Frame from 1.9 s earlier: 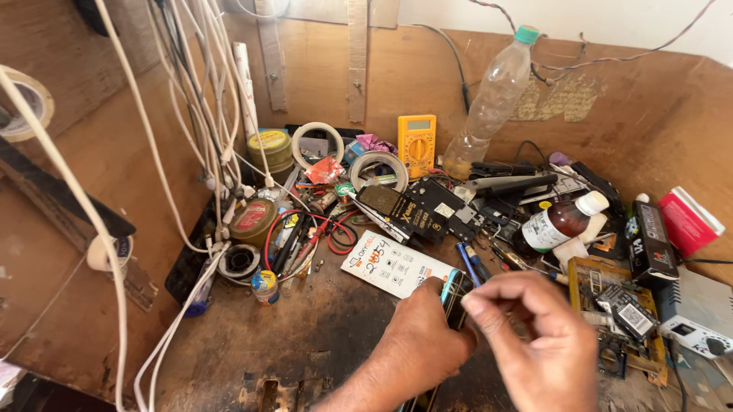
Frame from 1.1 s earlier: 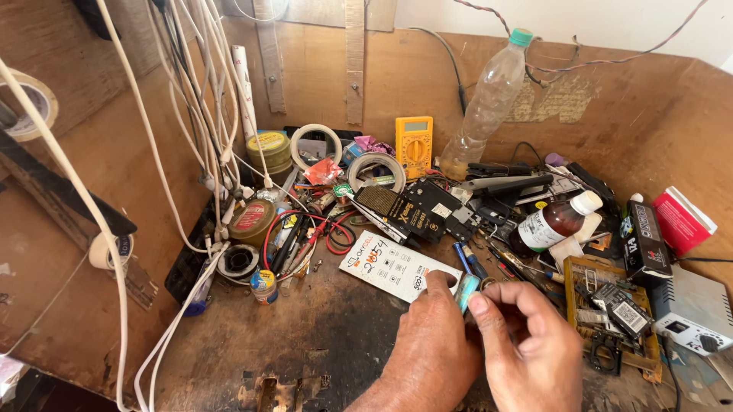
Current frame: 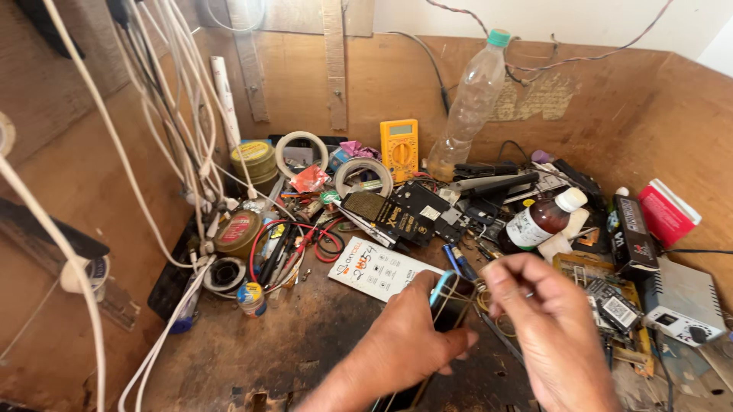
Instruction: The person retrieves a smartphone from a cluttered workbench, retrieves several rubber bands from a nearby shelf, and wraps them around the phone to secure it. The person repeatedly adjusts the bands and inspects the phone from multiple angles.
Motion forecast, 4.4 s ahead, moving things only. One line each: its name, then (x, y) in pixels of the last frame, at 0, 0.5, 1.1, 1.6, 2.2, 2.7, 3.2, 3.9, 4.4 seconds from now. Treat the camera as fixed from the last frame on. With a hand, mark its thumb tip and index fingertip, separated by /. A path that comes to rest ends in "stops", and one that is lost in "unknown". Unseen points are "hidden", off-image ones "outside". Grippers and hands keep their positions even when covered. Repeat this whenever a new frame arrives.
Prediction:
smartphone with rubber bands: (435, 338) (442, 378) (480, 399) (485, 401) (398, 318) (407, 289) (441, 304) (405, 304) (387, 274)
tan rubber band: (464, 291) (473, 334) (490, 375) (491, 377) hidden hidden hidden hidden hidden
left hand: (469, 340)/(454, 303) (483, 403)/(488, 380) outside outside (363, 218)/(439, 261) (340, 230)/(393, 209) (383, 262)/(392, 246) (391, 250)/(426, 274) (355, 244)/(389, 247)
right hand: (493, 275)/(483, 272) (480, 280)/(456, 301) (458, 314)/(477, 347) (458, 321)/(488, 349) (524, 269)/(474, 291) (486, 306)/(433, 305) (524, 288)/(487, 293) (444, 214)/(432, 243) (419, 271)/(414, 255)

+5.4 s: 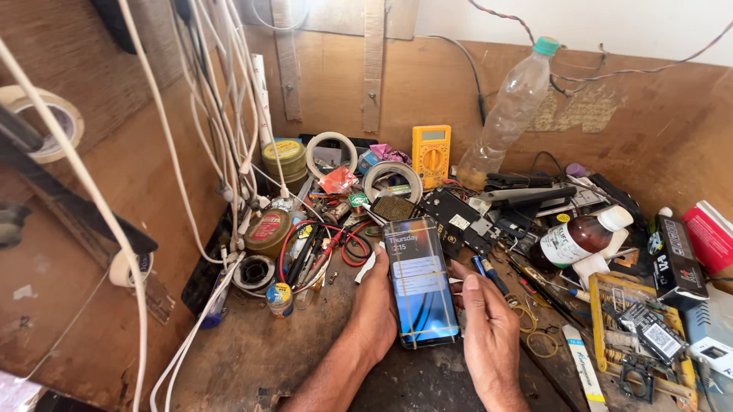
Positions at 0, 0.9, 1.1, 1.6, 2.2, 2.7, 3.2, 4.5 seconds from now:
smartphone with rubber bands: (421, 283) (426, 284) (427, 285) (425, 284) (426, 280) (436, 277) (432, 282) (430, 283)
left hand: (378, 248)/(415, 249) (389, 253)/(420, 253) (391, 253)/(421, 254) (379, 246)/(421, 247) (355, 241)/(422, 246) (361, 241)/(436, 241) (400, 254)/(416, 242) (402, 258)/(422, 248)
right hand: (474, 280)/(454, 269) (453, 286)/(452, 268) (475, 276)/(451, 272) (463, 288)/(465, 272) (438, 297)/(467, 274) (427, 310)/(461, 272) (441, 314)/(464, 273) (440, 328)/(450, 304)

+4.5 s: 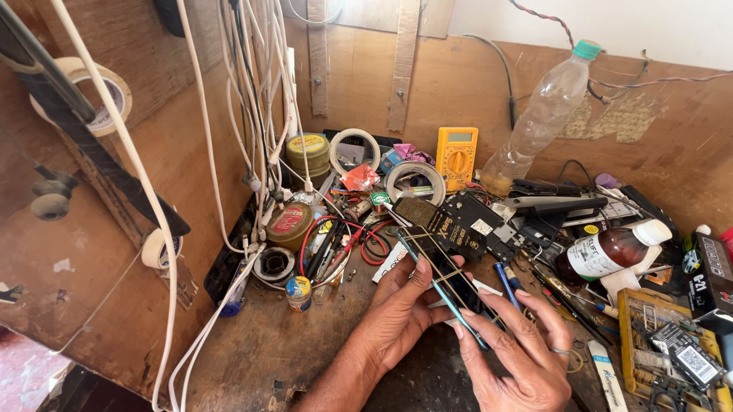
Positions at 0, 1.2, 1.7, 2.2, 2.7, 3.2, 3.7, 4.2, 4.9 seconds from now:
smartphone with rubber bands: (449, 286) (450, 290) (450, 291) (450, 292) (456, 296) (457, 293) (464, 291) (463, 367) (432, 337)
left hand: (421, 258)/(441, 250) (427, 269)/(446, 254) (423, 267)/(443, 251) (422, 263)/(444, 250) (407, 255)/(459, 246) (422, 260)/(457, 258) (410, 260)/(450, 252) (446, 242)/(467, 329) (428, 257)/(497, 287)
right hand: (457, 332)/(469, 309) (449, 319)/(455, 293) (451, 317)/(461, 293) (447, 320)/(459, 294) (529, 314)/(506, 295) (461, 333)/(474, 291) (465, 338)/(499, 277) outside/(491, 292) (544, 309)/(544, 269)

